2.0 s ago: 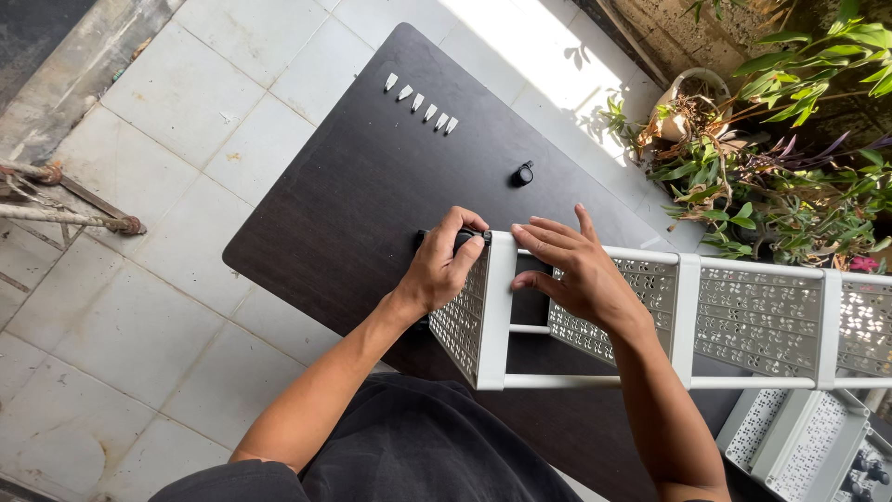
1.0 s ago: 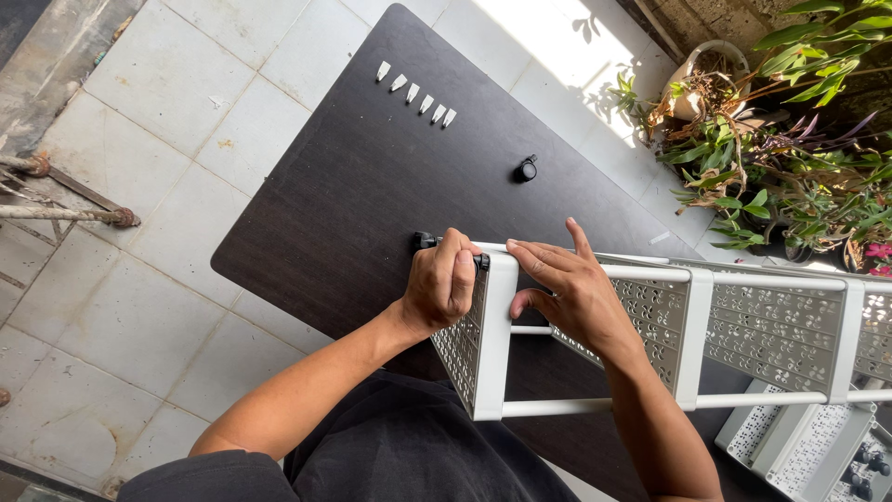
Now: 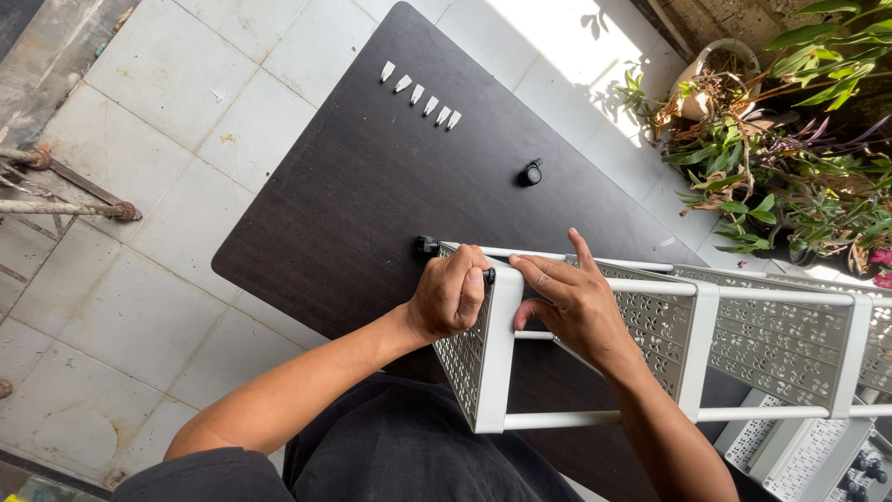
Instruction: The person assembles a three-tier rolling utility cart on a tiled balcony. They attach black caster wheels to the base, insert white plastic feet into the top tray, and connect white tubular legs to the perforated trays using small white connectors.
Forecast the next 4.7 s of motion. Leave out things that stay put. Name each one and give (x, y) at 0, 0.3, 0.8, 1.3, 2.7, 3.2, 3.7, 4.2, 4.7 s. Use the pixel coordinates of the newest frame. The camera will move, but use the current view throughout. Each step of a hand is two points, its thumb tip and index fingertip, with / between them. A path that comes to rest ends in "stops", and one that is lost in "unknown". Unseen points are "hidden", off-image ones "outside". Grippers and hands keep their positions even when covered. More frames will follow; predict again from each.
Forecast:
white tiered utility cart: (690, 349) (691, 357) (675, 344) (671, 349) (676, 319) stops
black caster wheel: (481, 275) (481, 278) (466, 290) stops
black caster wheel: (531, 174) (531, 174) (531, 174) (531, 174) (517, 167) (540, 133) (576, 332) outside outside
left hand: (477, 266)/(483, 270) (477, 272)/(478, 270) (463, 375)/(440, 311) (451, 308)/(460, 255) (517, 181)/(514, 159) (541, 155)/(547, 125) (562, 391)/(594, 302) outside outside
right hand: (514, 313)/(506, 264) (518, 318)/(511, 263) (609, 356)/(631, 299) (622, 334)/(636, 281) (511, 172)/(530, 183) (545, 146)/(547, 165) (569, 359)/(590, 317) outside outside

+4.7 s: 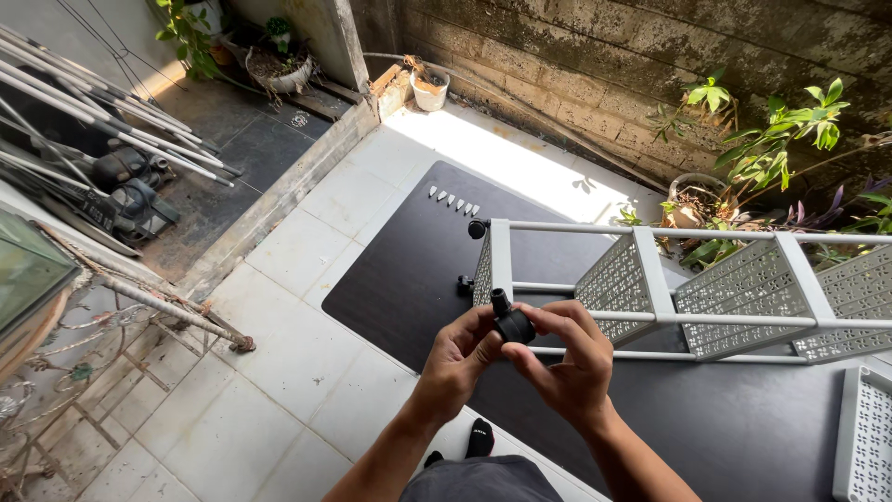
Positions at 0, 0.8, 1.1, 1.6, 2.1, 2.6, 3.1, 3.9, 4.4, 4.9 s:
white tiered utility cart: (683, 296) (683, 296) (683, 296) (683, 296) (690, 281) (689, 284) (693, 289) (692, 299) (720, 309) (728, 312)
black caster wheel: (511, 322) (483, 368) (518, 349) (482, 342) (482, 321) (499, 312) (504, 315) (542, 313) (570, 311) (570, 311)
left hand: (496, 333)/(515, 313) (468, 372)/(492, 356) (519, 365)/(512, 330) (495, 344)/(482, 322) (499, 328)/(492, 311) (510, 322)/(512, 303) (524, 332)/(511, 311) (554, 326)/(548, 297) (616, 344)/(622, 315) (589, 322)/(614, 312)
right hand: (504, 348)/(524, 305) (478, 384)/(498, 346) (530, 366)/(528, 329) (550, 330)/(541, 306) (536, 353)/(540, 277) (535, 339)/(546, 269) (528, 335)/(546, 272) (554, 344)/(574, 285) (693, 353)/(730, 318) (726, 357)/(730, 330)

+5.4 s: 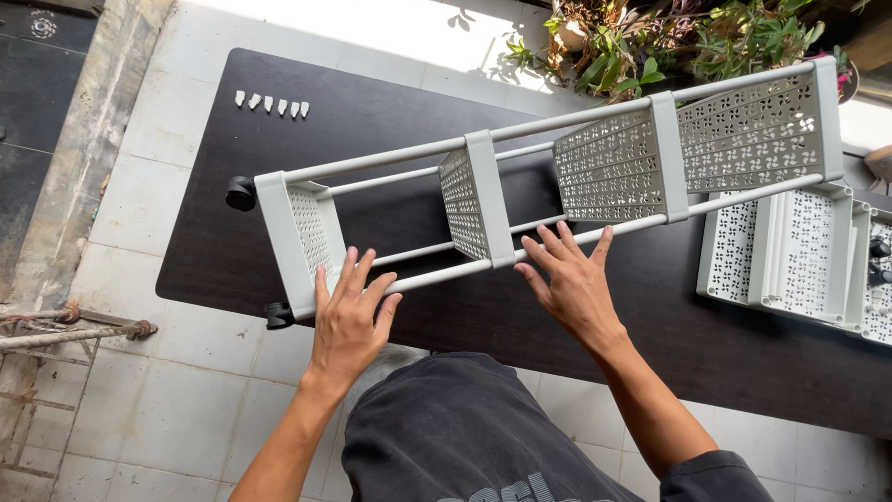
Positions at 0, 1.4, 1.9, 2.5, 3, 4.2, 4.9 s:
white tiered utility cart: (544, 192) (552, 211) (532, 232) (529, 195) (522, 125) (486, 53) (529, 175)
left hand: (396, 295)/(391, 272) (508, 241)/(504, 185) (505, 277)/(490, 221) (497, 303)/(476, 236) (515, 287)/(494, 209) (427, 203)/(435, 153) (303, 222)/(280, 186)
right hand: (520, 270)/(526, 241) (602, 215)/(640, 158) (599, 206)/(644, 190) (632, 180)/(658, 161) (682, 89)/(724, 8) (518, 47)/outside (296, 219)/(280, 198)

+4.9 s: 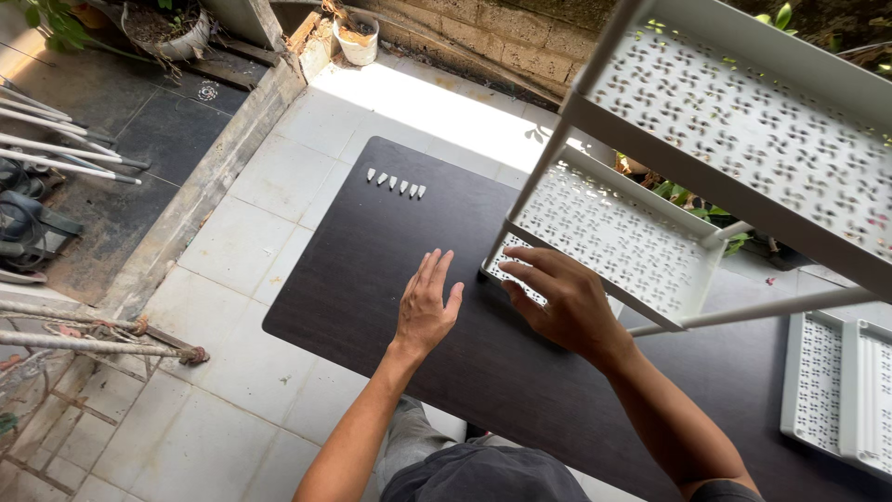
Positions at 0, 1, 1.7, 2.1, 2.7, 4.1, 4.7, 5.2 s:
small white plastic hook: (421, 191) (427, 217) (429, 201) (462, 197) (628, 227) outside outside outside
left hand: (459, 288)/(449, 254) (412, 208)/(411, 198) (407, 182)/(404, 173) (418, 180)/(412, 164) (596, 223)/(600, 201) unknown
right hand: (506, 288)/(504, 269) (414, 203)/(420, 200) (415, 184)/(412, 186) (442, 188)/(431, 183) (610, 237)/(609, 227) outside outside outside

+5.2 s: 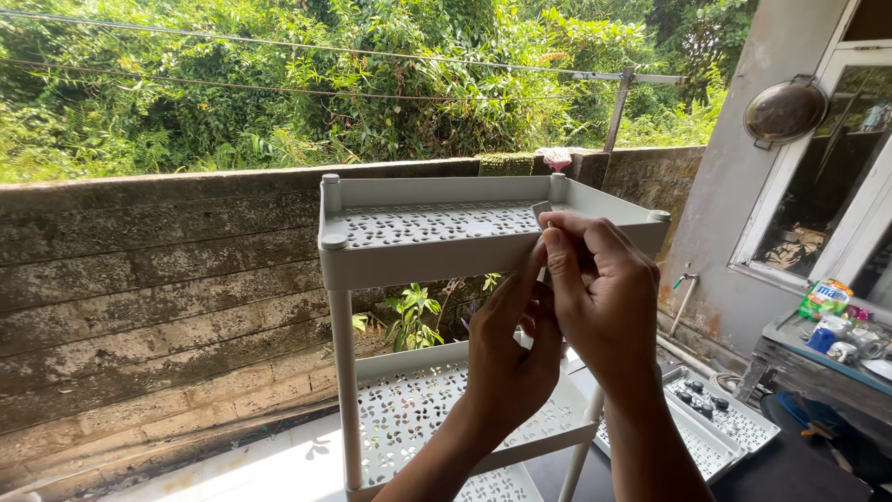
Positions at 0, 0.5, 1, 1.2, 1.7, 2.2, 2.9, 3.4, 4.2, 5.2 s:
small white plastic hook: (542, 215) (534, 218) (533, 227) (530, 232) (520, 243) (506, 253) (479, 234) hidden hidden hidden
left hand: (548, 310)/(544, 238) (544, 315)/(535, 244) (538, 321)/(528, 255) (527, 322)/(520, 266) (502, 321)/(488, 267) (465, 286)/(452, 231) (456, 382)/(432, 316) outside outside outside
right hand: (551, 228)/(549, 216) (545, 234)/(535, 236) (542, 241)/(532, 246) (537, 251)/(531, 252) (518, 264)/(510, 257) (492, 276)/(513, 229) (482, 355)/(523, 292) outside outside outside

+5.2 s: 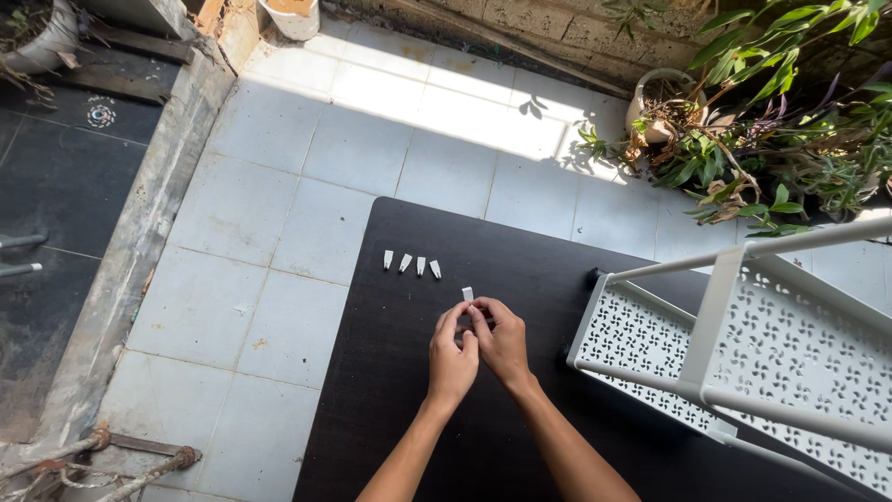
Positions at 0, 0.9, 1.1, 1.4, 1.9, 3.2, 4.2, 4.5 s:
small white plastic hook: (468, 296) outside outside outside outside hidden hidden hidden
left hand: (470, 330)/(471, 303) outside outside outside outside outside (429, 295)/(427, 283) (437, 283)/(431, 275)
right hand: (472, 309)/(472, 302) outside outside outside outside outside (443, 284)/(446, 275) (435, 274)/(441, 272)

